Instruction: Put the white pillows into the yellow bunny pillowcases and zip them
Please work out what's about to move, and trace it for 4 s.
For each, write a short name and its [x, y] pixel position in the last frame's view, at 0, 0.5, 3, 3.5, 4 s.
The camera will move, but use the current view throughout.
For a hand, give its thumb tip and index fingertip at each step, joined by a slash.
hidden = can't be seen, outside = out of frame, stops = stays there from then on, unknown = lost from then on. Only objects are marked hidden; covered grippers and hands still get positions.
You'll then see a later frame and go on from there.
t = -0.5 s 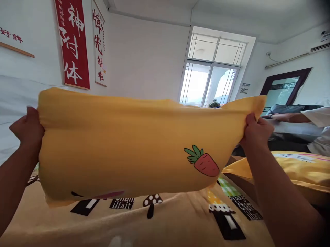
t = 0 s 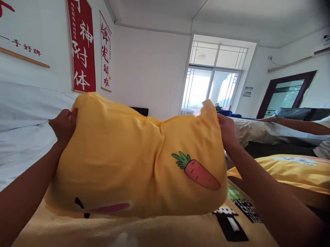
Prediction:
pillow in yellow bunny pillowcase: [142, 161] [151, 176] [152, 185] stops
left hand: [71, 112]/[65, 122] [96, 125]/[91, 128] [140, 151]/[140, 148] [126, 154]/[126, 155] [111, 167]/[110, 157]
right hand: [216, 117]/[221, 126] [214, 127]/[218, 126] [171, 155]/[171, 155] unknown

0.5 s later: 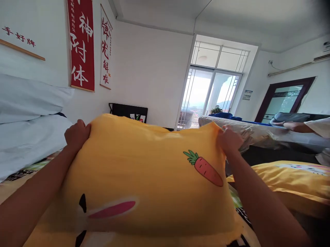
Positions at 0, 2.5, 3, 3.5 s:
pillow in yellow bunny pillowcase: [150, 182] [151, 189] stops
left hand: [91, 124]/[84, 126] [138, 152]/[138, 149] [124, 155]/[123, 155] [105, 170]/[105, 158]
right hand: [219, 129]/[223, 128] [171, 157]/[170, 157] unknown

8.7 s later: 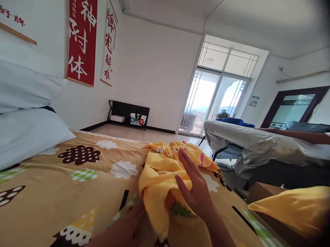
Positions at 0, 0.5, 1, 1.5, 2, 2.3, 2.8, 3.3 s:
empty yellow bunny pillowcase: [162, 185] [167, 189] [171, 192] [174, 188] [177, 190] [149, 171] [149, 199] [140, 191]

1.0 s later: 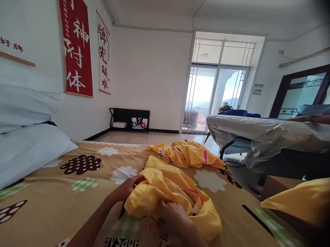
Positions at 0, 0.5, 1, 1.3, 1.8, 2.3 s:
empty yellow bunny pillowcase: [170, 196] [174, 191] [175, 192] [145, 175] [143, 205] [139, 197]
left hand: [143, 184]/[143, 176] [147, 230]/[148, 210] [135, 179]/[138, 183] [110, 163]/[112, 165] [97, 161]/[102, 154] unknown
right hand: [160, 232]/[159, 212] [165, 214]/[160, 213] [157, 195]/[152, 182] [187, 180]/[183, 170] [178, 181]/[175, 180] [150, 226]/[145, 223]

